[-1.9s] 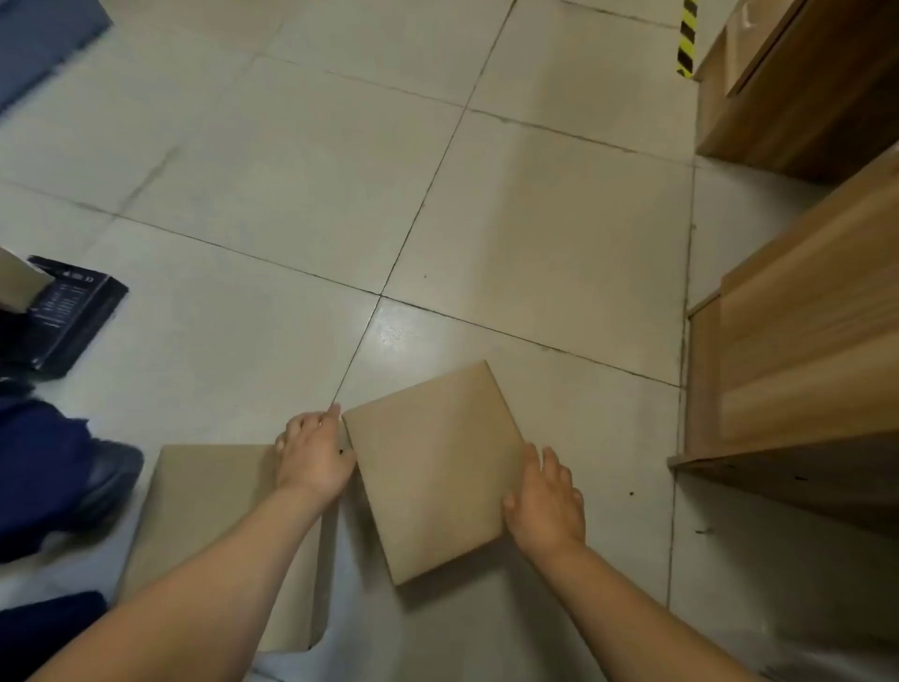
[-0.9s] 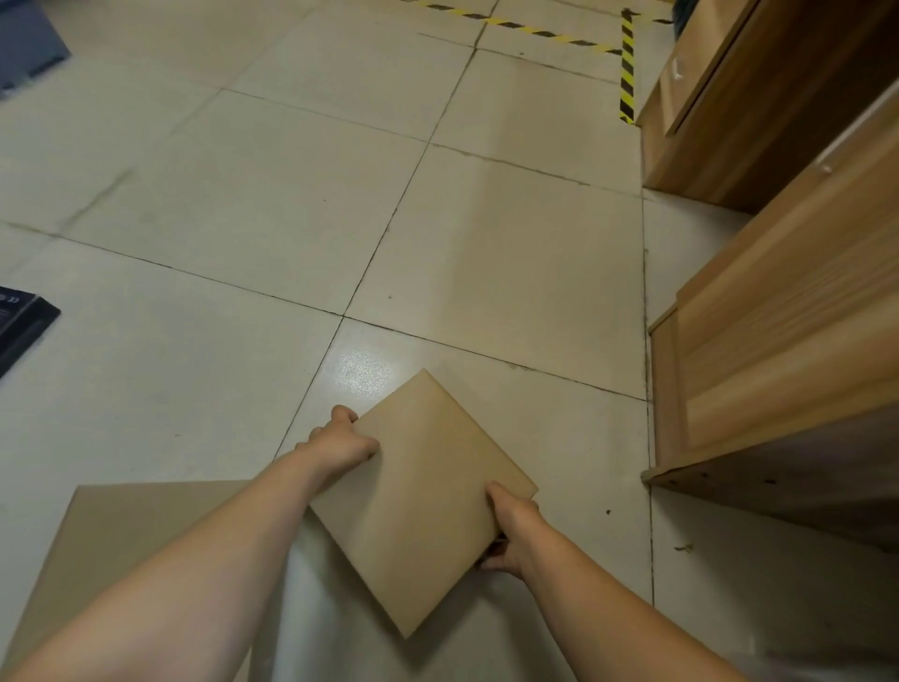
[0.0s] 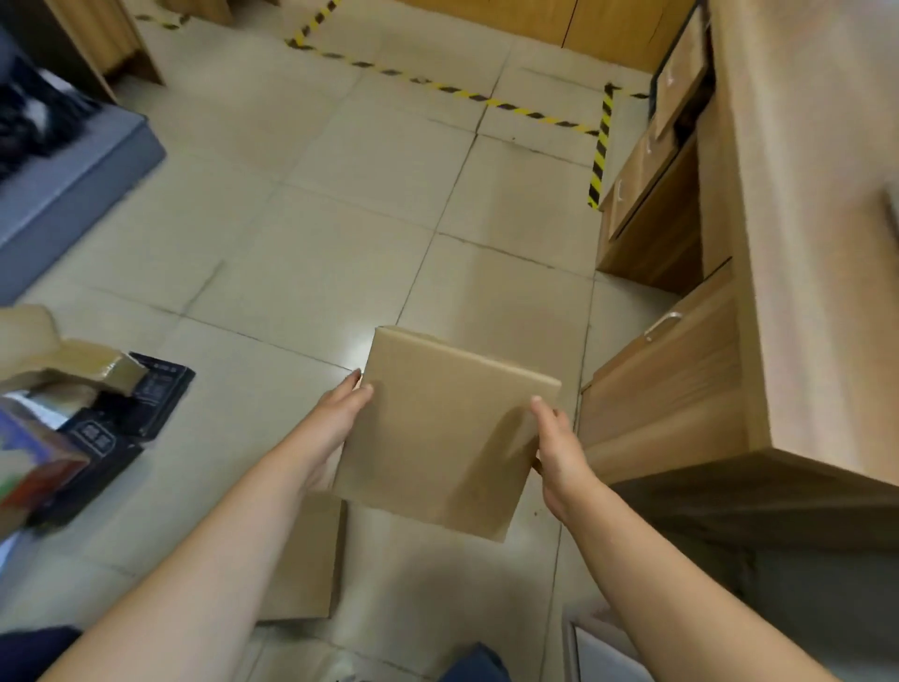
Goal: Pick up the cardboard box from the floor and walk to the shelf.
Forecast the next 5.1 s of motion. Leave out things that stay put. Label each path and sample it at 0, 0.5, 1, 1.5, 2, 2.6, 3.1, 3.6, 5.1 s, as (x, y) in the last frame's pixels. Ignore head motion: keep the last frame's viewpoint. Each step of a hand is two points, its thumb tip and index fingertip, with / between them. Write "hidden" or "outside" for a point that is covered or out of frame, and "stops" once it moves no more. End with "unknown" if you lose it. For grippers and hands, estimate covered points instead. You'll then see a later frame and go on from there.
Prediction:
square cardboard box with white labels: (444, 433) (556, 195) hidden hidden hidden hidden hidden hidden outside
left hand: (369, 383)/(367, 368) outside/(289, 85) unknown
right hand: (530, 398)/(535, 404) outside/(826, 210) unknown

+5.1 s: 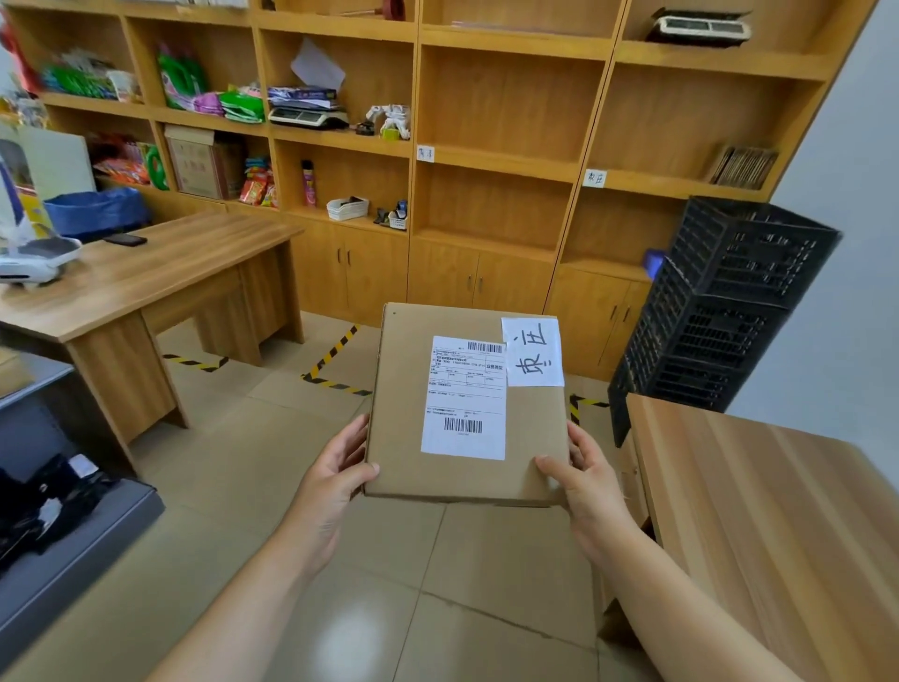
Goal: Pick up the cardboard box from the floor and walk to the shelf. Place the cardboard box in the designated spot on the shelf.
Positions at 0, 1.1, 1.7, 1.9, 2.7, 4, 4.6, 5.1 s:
square cardboard box with white labels: (468, 404) (479, 239) (526, 214) (541, 210) (617, 215) (618, 162) (621, 148) (620, 151)
left hand: (375, 466)/(367, 412) (439, 259)/(433, 239) (491, 231)/(488, 215) (508, 225)/(505, 211) (588, 228)/(583, 217) (597, 180)/(591, 164) (603, 167)/(597, 151) (603, 160)/(609, 153)
right hand: (537, 461)/(557, 418) (511, 269)/(523, 255) (551, 237)/(561, 228) (564, 230)/(574, 221) (638, 231)/(645, 225) (634, 178)/(643, 167) (637, 164)/(642, 152) (632, 156)/(632, 156)

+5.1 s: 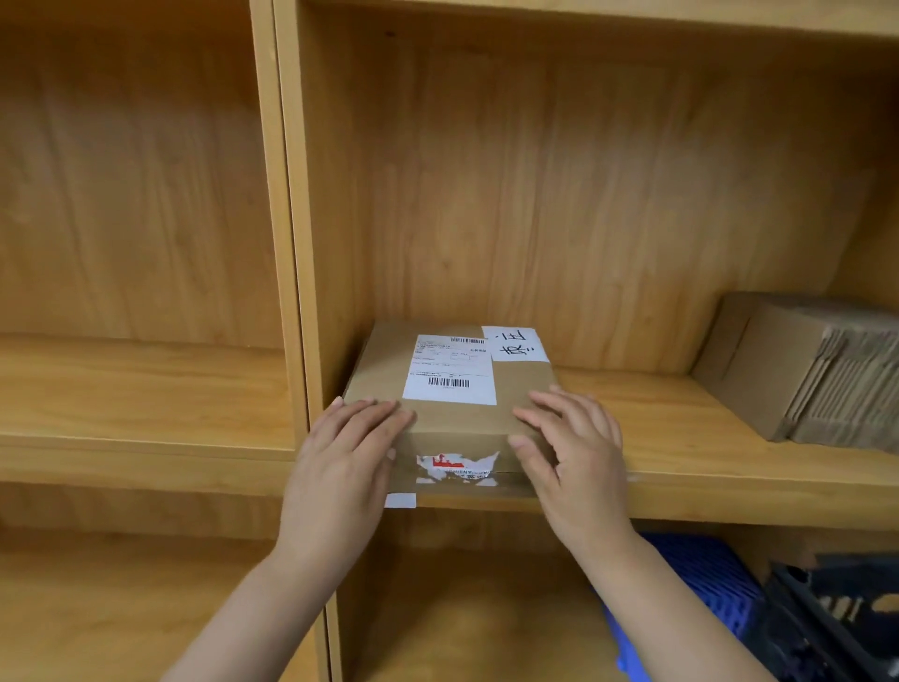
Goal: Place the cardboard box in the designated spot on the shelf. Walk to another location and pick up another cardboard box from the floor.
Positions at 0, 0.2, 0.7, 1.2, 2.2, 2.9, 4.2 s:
square cardboard box with white labels: (454, 401) (453, 392) (452, 374) (450, 371) hidden hidden hidden
left hand: (382, 448)/(405, 410) (377, 428)/(402, 392) (373, 408)/(399, 374) (383, 428)/(392, 382) unknown
right hand: (514, 429)/(515, 410) (500, 425)/(506, 394) (489, 405)/(492, 369) (489, 416)/(496, 369) outside unknown

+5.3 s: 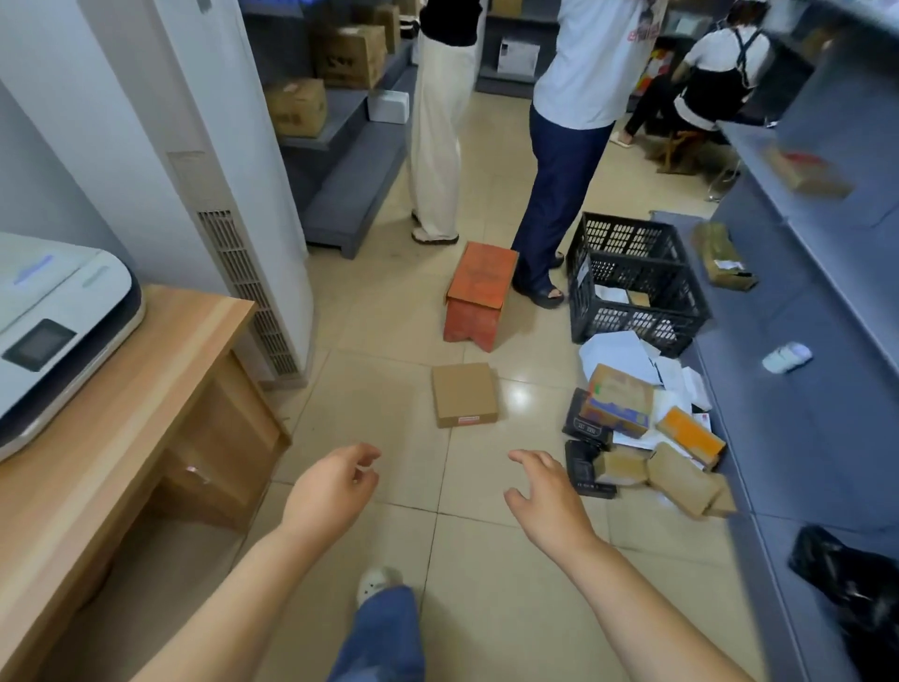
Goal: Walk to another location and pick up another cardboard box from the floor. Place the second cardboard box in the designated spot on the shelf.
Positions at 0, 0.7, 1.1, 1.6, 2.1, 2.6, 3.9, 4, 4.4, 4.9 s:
square cardboard box with white labels: (464, 394) (464, 394) (464, 394) (464, 394) (464, 394) (451, 392) (329, 200) (323, 193) (314, 170) (304, 145)
left hand: (370, 469)/(378, 449) (404, 301)/(410, 295) (436, 280)/(441, 277) (438, 337)/(445, 335) (434, 390)/(432, 385) (431, 390)/(426, 385) (304, 201)/(290, 195) (294, 195)/(279, 193) (313, 180)/(293, 166) (324, 136)/(298, 119)
right hand: (511, 485)/(508, 449) (484, 335)/(489, 316) (499, 303)/(499, 297) (492, 343)/(487, 341) (480, 395)/(487, 386) (467, 390)/(471, 389) (368, 189)/(380, 175) (362, 183)/(378, 170) (342, 157)/(366, 138) (320, 158)/(342, 116)

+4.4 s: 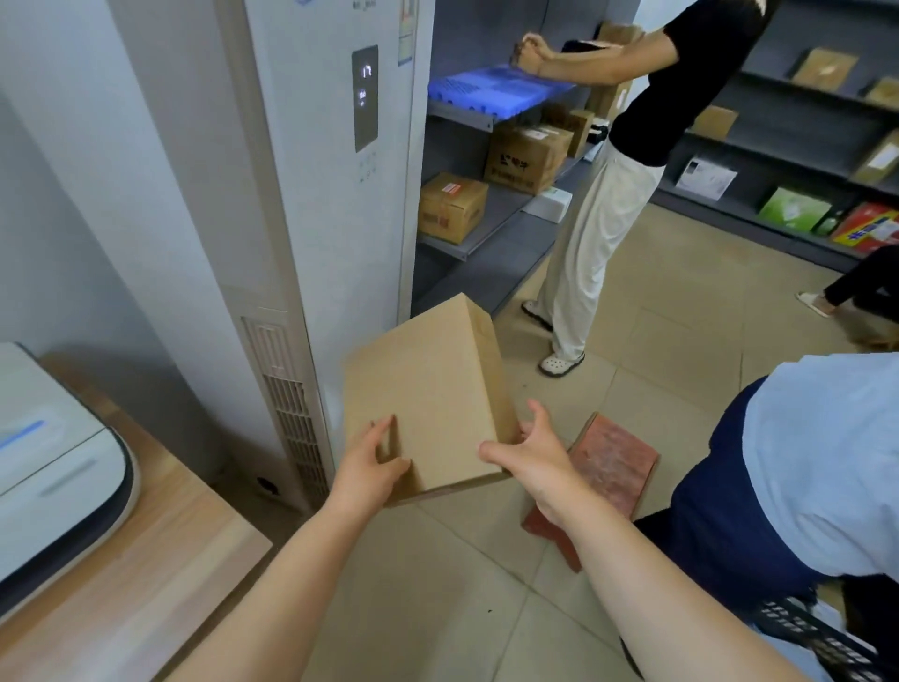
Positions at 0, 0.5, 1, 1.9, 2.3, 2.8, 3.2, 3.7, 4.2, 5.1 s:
square cardboard box with white labels: (426, 401) (422, 393) (413, 398) (427, 378) (431, 378) (396, 411) (260, 458) outside hidden hidden
left hand: (411, 462)/(393, 413) (452, 449)/(421, 385) (465, 425)/(372, 385) (367, 444)/(320, 386) (367, 465)/(337, 407) (338, 542)/(297, 453) (183, 639)/(118, 556) outside unknown
right hand: (473, 452)/(523, 395) (433, 469)/(498, 383) (474, 464)/(454, 379) (509, 430)/(539, 378) (512, 434)/(539, 375) (488, 460)/(505, 392) (375, 496)/(392, 405) outside/(16, 475) outside unknown

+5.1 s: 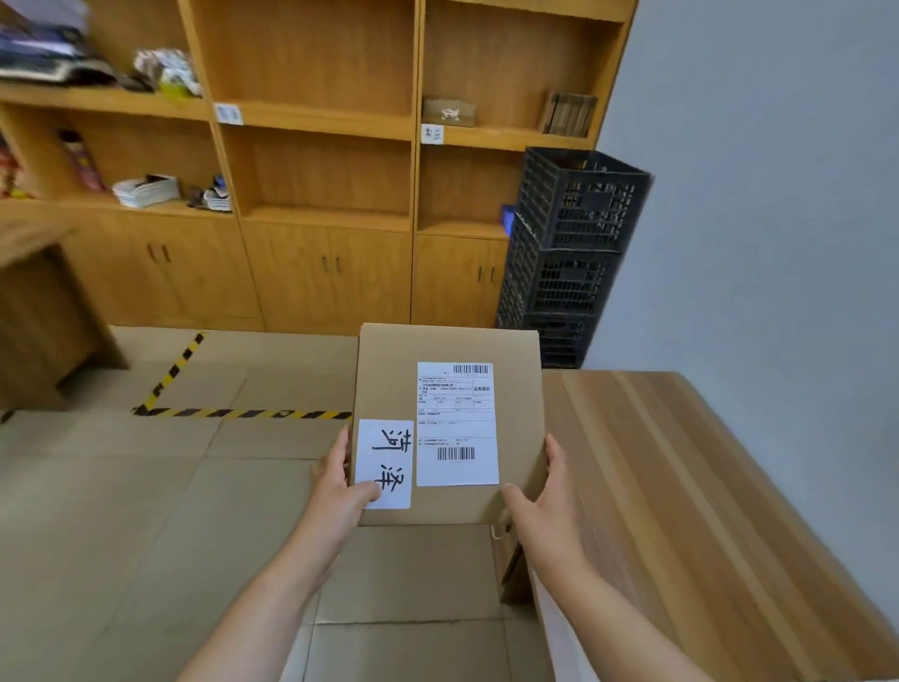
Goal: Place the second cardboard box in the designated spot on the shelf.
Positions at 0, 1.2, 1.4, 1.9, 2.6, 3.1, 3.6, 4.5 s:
square cardboard box with white labels: (448, 423) (229, 266) (230, 236) (241, 191) (223, 146) (231, 133) (241, 98) (225, 71)
left hand: (378, 492)/(351, 422) (189, 328)/(156, 273) (194, 290)/(171, 244) (213, 235)/(203, 202) (197, 176)/(193, 151) (209, 158)/(206, 135) (225, 121)/(221, 99) (210, 93)/(208, 77)
right hand: (498, 485)/(541, 432) (257, 307)/(299, 263) (259, 275)/(286, 232) (268, 221)/(281, 188) (240, 176)/(256, 153) (247, 161)/(260, 141) (258, 128)/(267, 106) (237, 101)/(248, 79)

